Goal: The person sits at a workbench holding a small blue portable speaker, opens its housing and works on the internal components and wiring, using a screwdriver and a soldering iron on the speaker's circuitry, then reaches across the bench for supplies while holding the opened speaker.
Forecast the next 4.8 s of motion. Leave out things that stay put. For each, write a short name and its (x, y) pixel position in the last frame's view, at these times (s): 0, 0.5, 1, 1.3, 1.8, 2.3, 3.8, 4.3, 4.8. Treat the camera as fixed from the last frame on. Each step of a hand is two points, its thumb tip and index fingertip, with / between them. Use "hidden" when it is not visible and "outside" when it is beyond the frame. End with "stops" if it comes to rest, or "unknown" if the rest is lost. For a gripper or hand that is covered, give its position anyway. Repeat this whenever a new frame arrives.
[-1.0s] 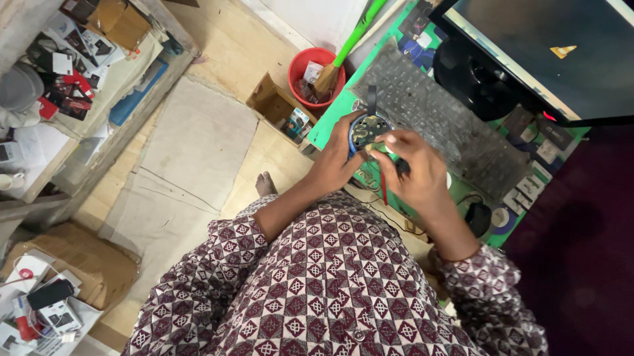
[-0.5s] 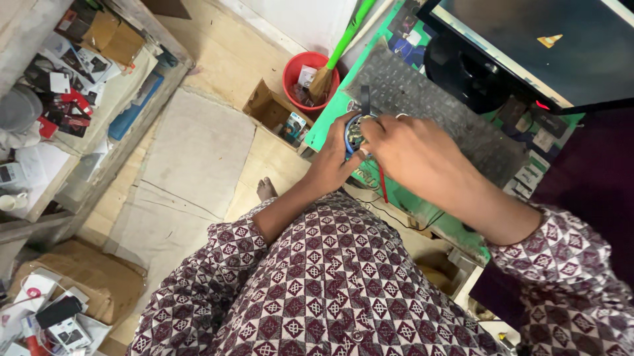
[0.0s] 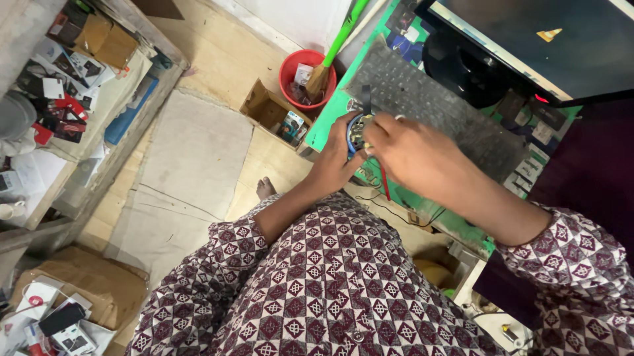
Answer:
blue portable speaker: (362, 134) (361, 136) (362, 135) (362, 136) (361, 135) (359, 134) (358, 139) (329, 171) (361, 250)
small green-handled screwdriver: hidden hidden hidden hidden hidden hidden (399, 173) (386, 281) (446, 324)
left hand: (370, 152)/(356, 113) (365, 155)/(355, 113) (369, 152)/(356, 112) (367, 153)/(356, 113) (367, 153)/(356, 113) (364, 155)/(355, 114) (362, 168)/(348, 114) (337, 201)/(338, 148) (358, 280)/(378, 229)
right hand: (371, 152)/(380, 137) (366, 155)/(380, 144) (370, 149)/(383, 140) (369, 148)/(383, 138) (366, 146)/(385, 139) (365, 152)/(377, 140) (411, 180)/(407, 167) (394, 295)/(391, 281) (447, 333)/(450, 322)

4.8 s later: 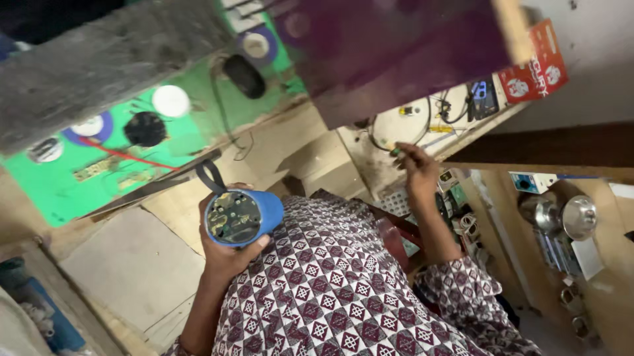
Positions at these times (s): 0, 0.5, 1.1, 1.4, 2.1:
blue portable speaker: (240, 217) (272, 210) (272, 219) (274, 227) (275, 225)
small green-handled screwdriver: (395, 152) (416, 126) (415, 116) (415, 116) hidden
small solder wire spool: (408, 111) (408, 111) (402, 96) (363, 86) (286, 65)
left hand: (268, 234)/(230, 188) (296, 229)/(258, 184) (301, 234)/(256, 196) (302, 241)/(255, 204) (304, 240)/(257, 204)
right hand: (403, 156)/(399, 146) (411, 125)/(417, 113) (392, 105)/(404, 89) (305, 75)/(299, 46) (375, 112)/(374, 104)

